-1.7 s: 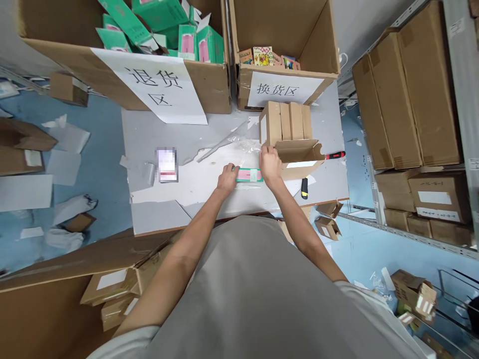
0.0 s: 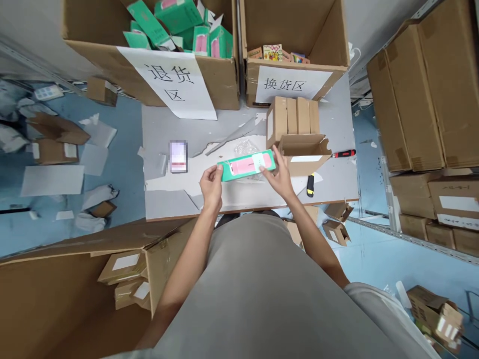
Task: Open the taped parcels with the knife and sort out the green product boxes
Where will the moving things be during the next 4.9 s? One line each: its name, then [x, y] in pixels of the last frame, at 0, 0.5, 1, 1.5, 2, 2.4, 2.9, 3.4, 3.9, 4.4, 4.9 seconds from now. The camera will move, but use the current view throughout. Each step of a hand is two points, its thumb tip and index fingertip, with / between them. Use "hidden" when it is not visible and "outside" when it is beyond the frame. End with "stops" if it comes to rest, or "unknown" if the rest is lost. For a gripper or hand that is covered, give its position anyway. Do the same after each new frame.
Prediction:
green product box with pink picture: [246, 166] [243, 172] [244, 168] [246, 165] [245, 167] [246, 170] [246, 166] [247, 169] [246, 169] [245, 169] [230, 113]
left hand: [221, 164]/[219, 166] [232, 140]/[233, 147] [234, 150]/[236, 146] [238, 150]/[232, 142] [231, 150]/[222, 139] [231, 156]/[231, 150] [235, 155]/[225, 148] [230, 144]/[225, 142] [233, 142]/[230, 144] [220, 150]/[221, 154] [217, 126]/[213, 122]
right hand: [260, 166]/[269, 148] [247, 190]/[251, 185] [253, 181]/[248, 185] [242, 189]/[259, 164] [250, 186]/[252, 171] [259, 184]/[257, 187] [246, 195]/[256, 170] [256, 185]/[255, 184] [253, 189]/[253, 180] [249, 189]/[253, 172] [226, 126]/[236, 118]

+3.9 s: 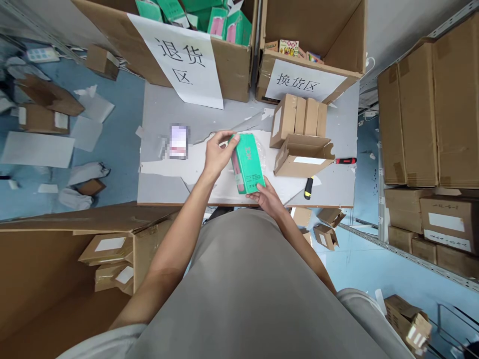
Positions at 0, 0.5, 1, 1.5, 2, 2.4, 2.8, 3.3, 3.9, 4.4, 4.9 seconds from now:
green product box with pink picture: [247, 164] [246, 164] [238, 106] [198, 23] stops
open cardboard box with white label: [304, 157] [304, 157] [304, 157] [304, 157] [304, 157] [304, 157] [304, 157] [304, 157] [304, 157] [304, 157] [302, 168]
clear plastic wrap: [258, 148] [258, 148] [258, 148] [258, 148] [249, 133] [271, 130] [335, 132] [342, 135] [381, 125] [369, 143] [390, 142]
white paper scrap: hidden hidden hidden hidden hidden hidden [255, 152] [256, 150] [260, 175] [309, 157] hidden
left hand: [240, 134]/[235, 136] [224, 140]/[224, 144] [226, 115]/[222, 110] [223, 127]/[223, 122] [243, 179]/[240, 166] [246, 176]/[249, 178] [253, 158]/[253, 149] [252, 153]/[254, 152] [260, 174]/[259, 176] [304, 154]/[301, 155] [291, 169]/[289, 160]
right hand: [253, 184]/[254, 175] [249, 184]/[255, 168] [235, 116]/[245, 110] [238, 126]/[246, 120] [259, 155]/[258, 154] [273, 158]/[272, 159] [324, 152]/[323, 155] [331, 154]/[328, 156] [354, 145]/[347, 146] [337, 160]/[331, 160] [345, 162]/[342, 159]

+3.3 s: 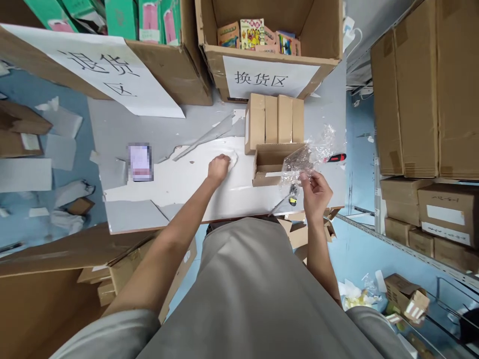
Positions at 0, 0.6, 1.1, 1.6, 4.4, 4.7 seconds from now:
open cardboard box with white label: [278, 165] [278, 165] [278, 165] [280, 181] [302, 306] [317, 355]
clear plastic wrap: [308, 159] [354, 149] [330, 170] [353, 180] [315, 314] outside
white paper scrap: [232, 160] [239, 187] [283, 171] hidden hidden hidden
left hand: [227, 164]/[230, 162] [238, 187]/[239, 188] [277, 170]/[274, 170] [266, 184]/[263, 174] [283, 284]/[297, 271] [302, 320]/[318, 313]
right hand: [303, 174]/[303, 172] [330, 162]/[323, 160] [315, 174]/[310, 171] [321, 181]/[318, 176] [293, 321]/[296, 312] [294, 358]/[294, 347]

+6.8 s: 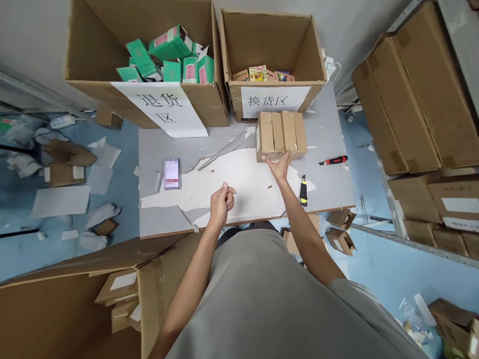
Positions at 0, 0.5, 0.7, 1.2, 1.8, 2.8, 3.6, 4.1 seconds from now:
taped cardboard parcel with white label: [270, 136] [263, 140] [253, 168] [252, 191] [245, 194] [241, 193] stops
left hand: [228, 180]/[234, 193] [231, 175]/[235, 186] [222, 179]/[222, 177] [231, 206]/[228, 192] [225, 203]/[225, 200] [218, 195]/[218, 197] [221, 209]/[223, 200] [219, 198]/[220, 199]
right hand: [263, 157]/[287, 149] [260, 161]/[281, 148] [263, 189]/[278, 165] [267, 205]/[270, 192] [257, 199]/[259, 201] [258, 189]/[260, 193] [259, 204]/[257, 196] [258, 196]/[261, 195]

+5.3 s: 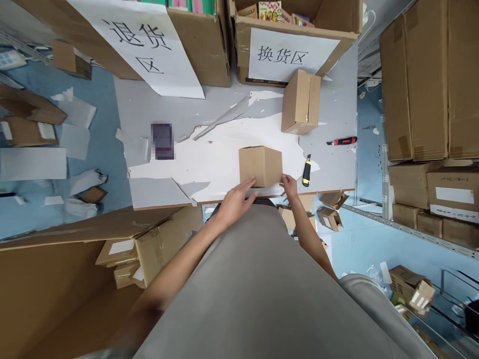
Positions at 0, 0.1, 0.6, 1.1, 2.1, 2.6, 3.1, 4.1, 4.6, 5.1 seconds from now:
taped cardboard parcel with white label: [260, 167] [252, 167] [229, 167] [217, 167] [243, 163] [245, 160] [239, 159] stops
taped cardboard parcel: [302, 102] [302, 102] [302, 102] [302, 102] [302, 102] [302, 102] [302, 99] [271, 100] stops
left hand: [256, 192]/[259, 181] [239, 184]/[236, 174] [205, 179]/[204, 171] unknown
right hand: [282, 170]/[279, 176] [275, 171]/[273, 176] [241, 184]/[238, 179] [218, 199]/[210, 184] [265, 156]/[265, 159] [285, 143]/[287, 144] [304, 115]/[304, 116] [225, 128]/[232, 120] [174, 146]/[179, 138] [248, 154]/[254, 147]

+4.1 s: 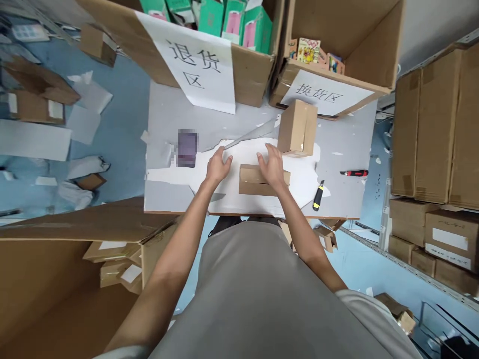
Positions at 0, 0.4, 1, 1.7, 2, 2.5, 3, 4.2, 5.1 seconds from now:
taped cardboard parcel with white label: [263, 181] [263, 181] [259, 181] [264, 178] [265, 183] [270, 181] [269, 183] [272, 189] [263, 192]
yellow and black utility knife: [318, 196] [318, 196] [318, 196] [318, 196] [318, 196] [318, 196] [318, 196] [317, 193] [261, 200]
left hand: [234, 155]/[226, 145] [197, 153]/[189, 140] [203, 155]/[196, 142] unknown
right hand: [256, 151]/[261, 142] [203, 159]/[207, 151] [275, 179]/[279, 171] [281, 192]/[280, 190] [287, 189]/[283, 190] [295, 184]/[288, 181] [288, 194]/[287, 194] [312, 192]/[312, 189] [264, 202]/[259, 194]

